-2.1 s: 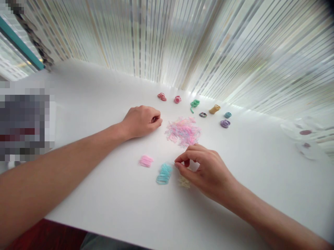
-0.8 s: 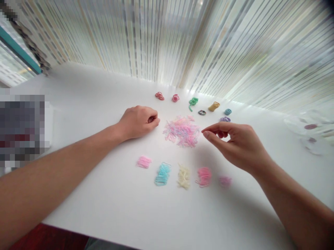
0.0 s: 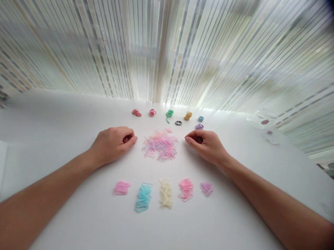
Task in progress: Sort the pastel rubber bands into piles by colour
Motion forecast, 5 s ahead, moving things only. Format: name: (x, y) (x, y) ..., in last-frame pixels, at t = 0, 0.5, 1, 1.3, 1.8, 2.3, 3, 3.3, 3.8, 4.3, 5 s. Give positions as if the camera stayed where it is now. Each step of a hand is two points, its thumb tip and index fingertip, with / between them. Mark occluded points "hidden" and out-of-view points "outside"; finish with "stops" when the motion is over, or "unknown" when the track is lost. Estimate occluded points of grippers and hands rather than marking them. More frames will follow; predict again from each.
light blue rubber band: hidden hidden hidden (178, 140) (181, 137) (181, 138) (184, 140) (182, 141) (175, 158) (160, 188) (140, 214)
right hand: (186, 139)/(186, 141) (181, 141)/(179, 142) (181, 141)/(180, 142) (181, 141)/(180, 143) (184, 136)/(186, 140) (185, 137)/(186, 140) (187, 138)/(190, 143) (184, 140)/(188, 147) (175, 155)/(181, 164) (168, 184)/(169, 196) (151, 212)/(147, 220)

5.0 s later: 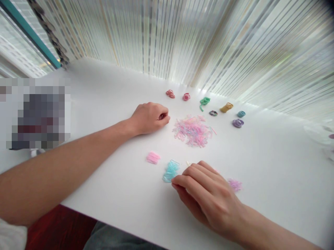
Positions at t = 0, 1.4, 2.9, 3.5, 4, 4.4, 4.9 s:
right hand: (180, 183)/(174, 188) (174, 185)/(174, 194) (184, 178)/(183, 182) (230, 124)/(229, 128) (212, 131)/(212, 133) (211, 130)/(211, 132) (214, 130)/(212, 132)

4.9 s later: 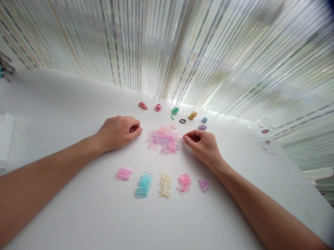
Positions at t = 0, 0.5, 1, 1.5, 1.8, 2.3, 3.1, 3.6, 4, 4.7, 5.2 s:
light blue rubber band: hidden (182, 141) (176, 157) (173, 158) stops
right hand: (184, 137)/(184, 139) (184, 139)/(185, 141) (182, 157)/(181, 160) (181, 161)/(179, 160) (180, 159)/(179, 160) (180, 158)/(179, 161) (179, 160)/(178, 160) (178, 158)/(178, 160) (178, 157)/(179, 160) (178, 160)/(178, 159) (178, 157)/(178, 159)

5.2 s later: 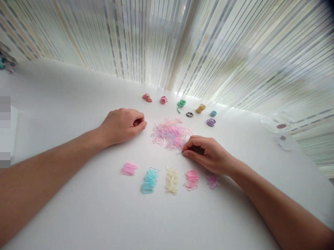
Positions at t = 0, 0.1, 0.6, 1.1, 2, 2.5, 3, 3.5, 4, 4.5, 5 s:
light blue rubber band: (180, 153) (179, 154) (181, 153) (177, 160) (160, 167) (155, 169) stops
right hand: (184, 152)/(184, 155) (184, 152)/(184, 155) (185, 152)/(186, 155) (184, 158)/(185, 165) (167, 166)/(167, 173) (163, 167)/(161, 172) (162, 168)/(159, 174) (181, 148)/(181, 154) (199, 129)/(198, 134) (195, 134)/(194, 134) (196, 133)/(194, 135)

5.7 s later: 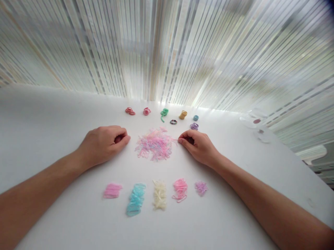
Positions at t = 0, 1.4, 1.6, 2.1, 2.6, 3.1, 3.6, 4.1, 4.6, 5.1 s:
pink rubber band: (175, 140) (171, 165) (171, 166) (184, 185) (184, 194) (184, 198) (183, 201) stops
right hand: (180, 140)/(179, 142) (179, 167)/(178, 169) (179, 166)/(178, 169) (191, 182)/(190, 186) (194, 188)/(190, 193) (193, 186)/(189, 190) (193, 188)/(197, 183) (188, 158)/(198, 158) (184, 146)/(190, 148) (184, 147)/(191, 149)

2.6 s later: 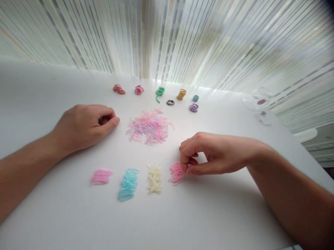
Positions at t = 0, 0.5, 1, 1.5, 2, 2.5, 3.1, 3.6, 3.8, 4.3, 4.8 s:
pink rubber band: (180, 178) (180, 181) (179, 185) stops
right hand: (190, 172)/(186, 177) (190, 169)/(185, 174) (190, 171)/(194, 166) (185, 140)/(196, 141) (181, 130)/(187, 131) (181, 130)/(188, 132) (181, 129)/(187, 133) (180, 129)/(187, 133) (179, 129)/(185, 132) (174, 132)/(176, 130) (177, 129)/(175, 132)

